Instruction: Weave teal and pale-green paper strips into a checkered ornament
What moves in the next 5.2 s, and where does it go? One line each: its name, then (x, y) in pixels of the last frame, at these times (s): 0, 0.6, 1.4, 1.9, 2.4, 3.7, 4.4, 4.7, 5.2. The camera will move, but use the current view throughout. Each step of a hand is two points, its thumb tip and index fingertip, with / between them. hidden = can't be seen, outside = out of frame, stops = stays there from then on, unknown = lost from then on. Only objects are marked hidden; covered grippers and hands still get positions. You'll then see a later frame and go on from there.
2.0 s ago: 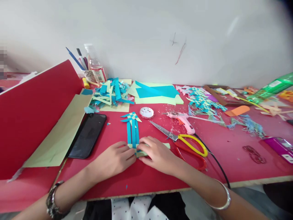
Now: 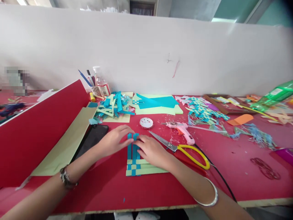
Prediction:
teal and pale-green weave with long strips: (136, 163) (136, 163) (137, 161) (137, 157) (136, 155) (138, 153) stops
left hand: (133, 139)/(134, 135) (137, 169)/(136, 143) (137, 167)/(140, 148) (137, 165)/(141, 146) (131, 165)/(135, 151) (134, 160)/(135, 155) (135, 158)/(136, 157) stops
right hand: (138, 150)/(133, 145) (137, 152)/(132, 144) (139, 172)/(138, 161) (137, 165)/(137, 159) (139, 164)/(137, 158) (139, 161)/(138, 157) (139, 160)/(139, 156) (139, 158)/(138, 156) (141, 159)/(138, 153)

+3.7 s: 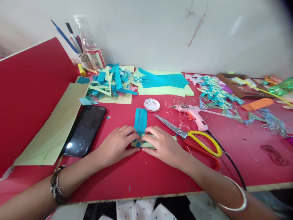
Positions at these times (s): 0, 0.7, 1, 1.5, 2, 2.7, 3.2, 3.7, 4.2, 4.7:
left hand: (138, 147)/(139, 141) (139, 145)/(140, 143) (138, 145)/(140, 144) (137, 143)/(139, 144) (136, 144)/(139, 133) (134, 145)/(138, 136) (132, 143)/(137, 142) (137, 146)/(138, 145) (136, 146)/(140, 146) (137, 145)/(140, 146)

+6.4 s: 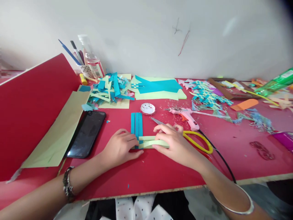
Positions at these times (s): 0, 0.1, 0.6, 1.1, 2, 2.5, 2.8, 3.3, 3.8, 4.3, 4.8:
pink hot glue gun: (186, 116) (186, 116) (187, 115) (193, 111) (165, 131) (170, 133) (175, 133) (182, 133) (192, 134) (198, 133) (190, 133)
left hand: (142, 150)/(138, 148) (143, 148)/(137, 147) (138, 141)/(134, 146) (137, 140)/(132, 147) (137, 140)/(131, 149) (137, 140)/(132, 149) (137, 140)/(131, 149) (137, 140)/(130, 149) stops
right hand: (154, 143)/(157, 145) (152, 143)/(154, 144) (185, 120)/(188, 119) (190, 124)/(197, 114) (170, 143)/(170, 133) (178, 142)/(176, 133) (183, 142)/(180, 134) (192, 143)/(189, 134) (202, 145)/(199, 135) (210, 145)/(206, 136) (195, 147)/(198, 134)

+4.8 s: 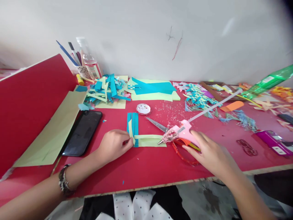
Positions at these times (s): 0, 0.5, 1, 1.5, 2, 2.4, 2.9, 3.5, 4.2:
pink hot glue gun: (182, 131) (186, 132) (183, 130) (180, 130) (200, 123) (190, 119) stops
left hand: (131, 138)/(124, 147) (131, 138)/(125, 147) (131, 138)/(124, 147) (131, 138)/(125, 147) (131, 138)/(125, 147) (132, 143)/(133, 144) (132, 146)/(132, 145) (133, 150)/(135, 146) (134, 152)/(133, 147)
right hand: (186, 144)/(189, 132) (193, 143)/(192, 134) (192, 142)/(189, 132) (190, 141)/(186, 131) (202, 136)/(204, 125) (191, 121)/(194, 117) (150, 156)/(144, 144) (144, 158)/(143, 146) (149, 157)/(148, 146)

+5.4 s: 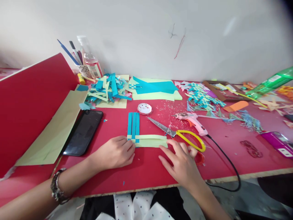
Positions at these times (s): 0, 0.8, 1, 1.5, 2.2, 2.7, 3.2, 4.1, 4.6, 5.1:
teal and pale-green weave with long strips: (137, 139) (131, 140) stops
left hand: (135, 152)/(133, 148) (126, 154)/(128, 151) (122, 152)/(125, 149) (123, 148)/(130, 144) (129, 145)/(128, 144) (134, 143)/(125, 144) (132, 141)/(127, 141) (131, 141)/(128, 140) (130, 141)/(129, 140) (132, 139)/(125, 141)
right hand: (162, 154)/(160, 148) (187, 146)/(186, 133) (184, 143)/(181, 132) (148, 139)/(139, 129) (139, 126)/(135, 124) (153, 122)/(148, 121) (160, 146)/(153, 148) (157, 141)/(145, 136) (144, 139)/(144, 138) (133, 133)/(133, 133)

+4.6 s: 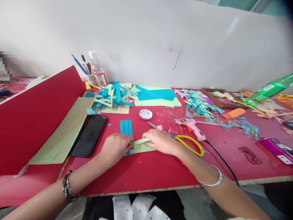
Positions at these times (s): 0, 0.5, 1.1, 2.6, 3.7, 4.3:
pink hot glue gun: (191, 125) (191, 125) (191, 125) (201, 116) (153, 132) (163, 131)
left hand: (132, 144)/(131, 143) (134, 142)/(127, 144) (134, 143)/(133, 141) (127, 137)/(125, 147) stops
right hand: (146, 143)/(146, 142) (136, 136)/(135, 137) (146, 132)/(144, 134) (200, 128)/(204, 123) (159, 142)/(160, 133) (169, 141)/(169, 133)

